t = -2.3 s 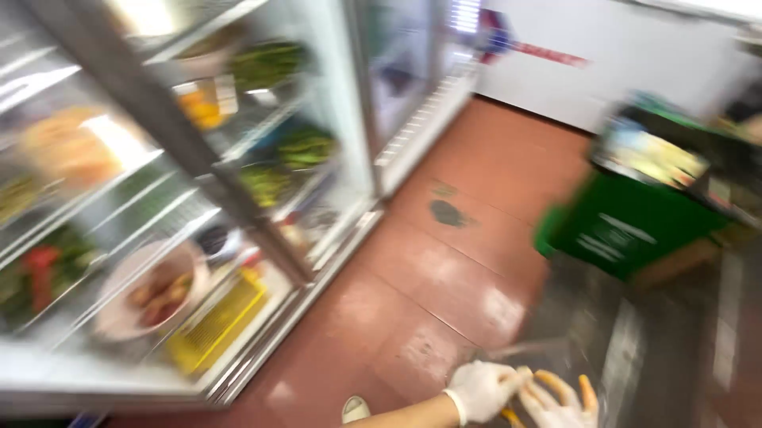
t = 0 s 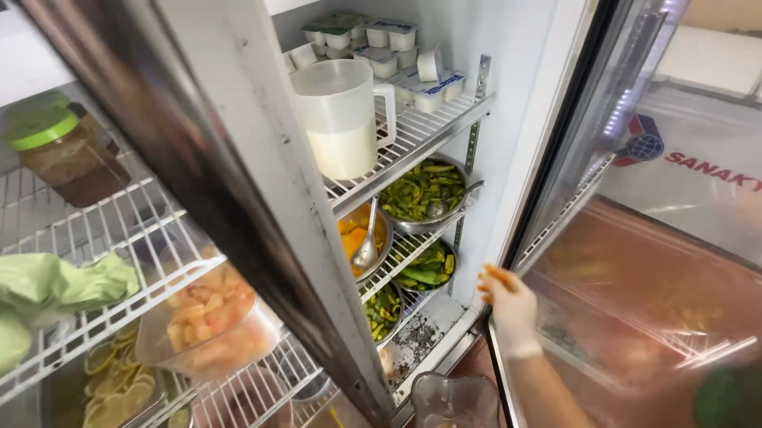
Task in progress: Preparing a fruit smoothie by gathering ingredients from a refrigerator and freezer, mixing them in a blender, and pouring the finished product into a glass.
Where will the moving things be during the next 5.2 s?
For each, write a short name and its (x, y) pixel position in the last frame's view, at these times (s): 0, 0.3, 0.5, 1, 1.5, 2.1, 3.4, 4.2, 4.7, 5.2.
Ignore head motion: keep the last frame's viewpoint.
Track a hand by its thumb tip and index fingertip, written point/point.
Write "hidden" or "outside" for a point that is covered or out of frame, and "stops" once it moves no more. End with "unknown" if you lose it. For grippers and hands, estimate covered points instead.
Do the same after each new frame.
clear blender jar: hidden hidden hidden (443, 281) (445, 262) (442, 253) stops
glass refrigerator door: (637, 256) (537, 143) stops
metal avocado serving spoon: (452, 200) (448, 190) (451, 164) (444, 165) (438, 167) (447, 179) (445, 193) (432, 180) (438, 179) (443, 168)
right hand: (488, 278)/(485, 268) (455, 183)/(458, 186) (461, 160)/(459, 157) (423, 167)/(424, 165) (436, 172)/(436, 174) (444, 173)/(445, 176) (454, 192)/(449, 194) (430, 180)/(429, 180) (440, 169)/(443, 169) (452, 156)/(451, 158)

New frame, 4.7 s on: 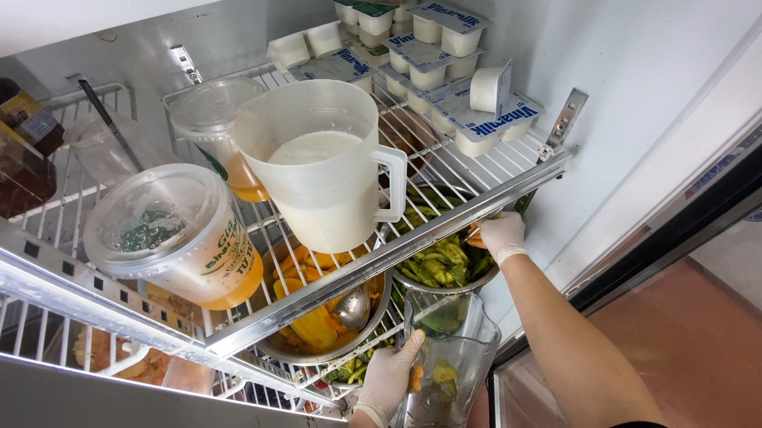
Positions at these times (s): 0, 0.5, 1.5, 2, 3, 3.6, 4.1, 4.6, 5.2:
clear blender jar: (449, 359) (447, 358) (444, 362) (443, 360) (435, 364) (440, 363) (435, 368) (441, 358) (446, 352)
metal avocado serving spoon: (472, 235) (481, 230) (451, 251) (461, 243) (466, 266) (461, 245) (448, 311) (444, 347) (466, 353)
left hand: (419, 332)/(416, 367) (417, 329)/(415, 364) (416, 330)/(414, 369) (415, 329)/(414, 365) (407, 331)/(409, 365) (411, 330)/(411, 366) (408, 333)/(406, 370) (409, 379)/(413, 405) (424, 369)/(420, 398)
right hand: (478, 218)/(482, 217) (497, 211)/(497, 213) (449, 241)/(456, 245) (463, 229)/(466, 226) (486, 265)/(478, 257) (463, 237)/(462, 237) (455, 314)/(454, 304) (452, 351)/(448, 342) (476, 358)/(472, 350)

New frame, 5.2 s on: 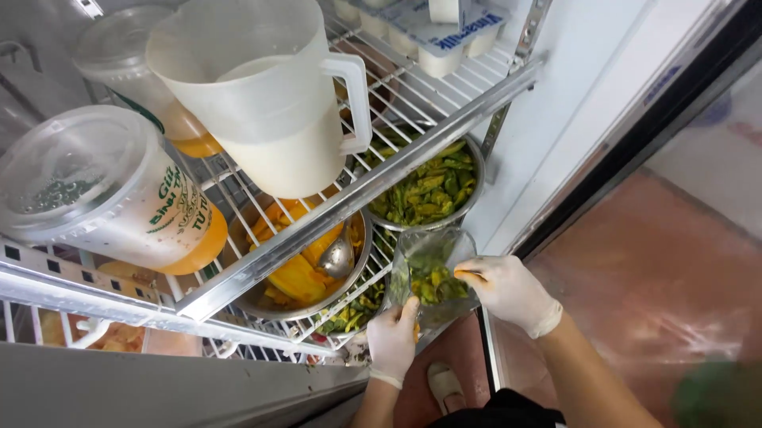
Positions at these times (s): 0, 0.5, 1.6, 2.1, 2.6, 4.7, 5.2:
clear blender jar: (433, 281) (437, 282) (420, 300) (428, 291) (429, 292) hidden hidden
metal avocado serving spoon: (452, 277) (473, 226) (421, 182) (453, 163) (445, 253) (465, 170) hidden
left hand: (414, 300)/(413, 328) (409, 314)/(414, 337) (394, 313)/(404, 337) (393, 285)/(405, 322) (393, 293)/(407, 326) unknown
right hand: (463, 279)/(458, 273) (497, 223)/(488, 214) (417, 170)/(416, 162) (460, 141)/(456, 144) (454, 247)/(449, 242) outside (421, 324)/(413, 324)

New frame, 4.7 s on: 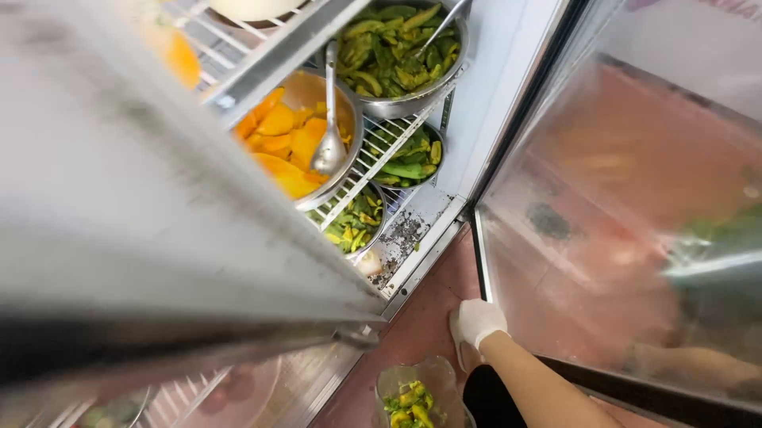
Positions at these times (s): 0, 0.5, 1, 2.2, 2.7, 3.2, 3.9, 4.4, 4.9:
clear blender jar: hidden hidden (428, 284) hidden hidden outside hidden hidden outside
glass refrigerator door: (631, 214) (631, 214) (631, 214) hidden (522, 63) hidden hidden hidden hidden
right hand: (462, 319)/(463, 319) (419, 239)/(412, 240) (413, 217)/(410, 213) unknown

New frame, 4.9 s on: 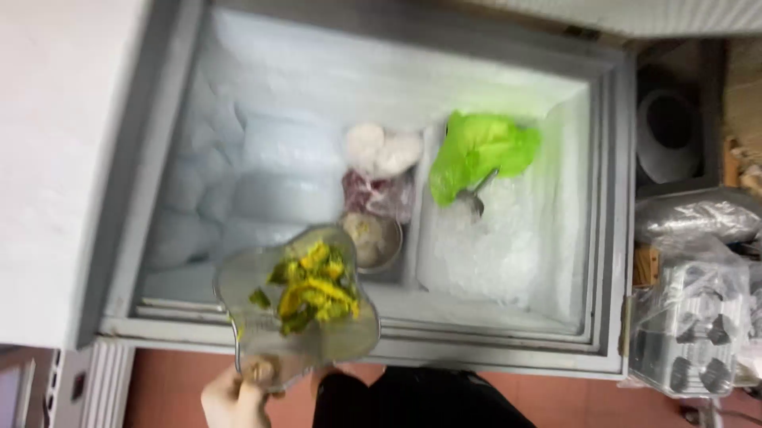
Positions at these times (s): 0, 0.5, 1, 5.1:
clear blender jar: (298, 304) (384, 231) (386, 227) hidden
left hand: (273, 397)/(279, 393) (369, 264)/(354, 279) (385, 245)/(370, 255) unknown
right hand: (605, 134)/(628, 116) (472, 199)/(482, 199) (476, 187)/(481, 180) unknown

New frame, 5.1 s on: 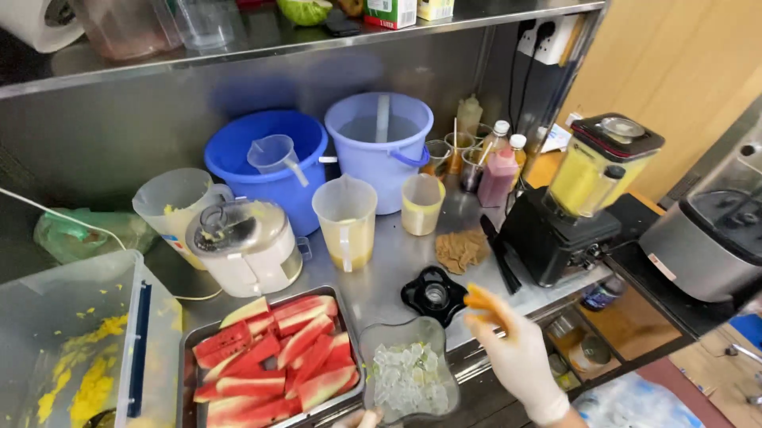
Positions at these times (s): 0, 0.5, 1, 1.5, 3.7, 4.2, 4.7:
clear blender jar: hidden hidden (391, 269) (424, 186) hidden (425, 219) (423, 217)
red, white and green milk carton: (391, 12) (391, 12) (450, 16) (492, 182) outside stops
blue and yellow condensed milk carton: (436, 10) (436, 10) (436, 10) (436, 10) (463, 38) (500, 213) (516, 236)
right hand: (470, 321)/(476, 290) outside outside (484, 138)/(463, 118) outside (497, 137)/(475, 120) (484, 153)/(462, 141)

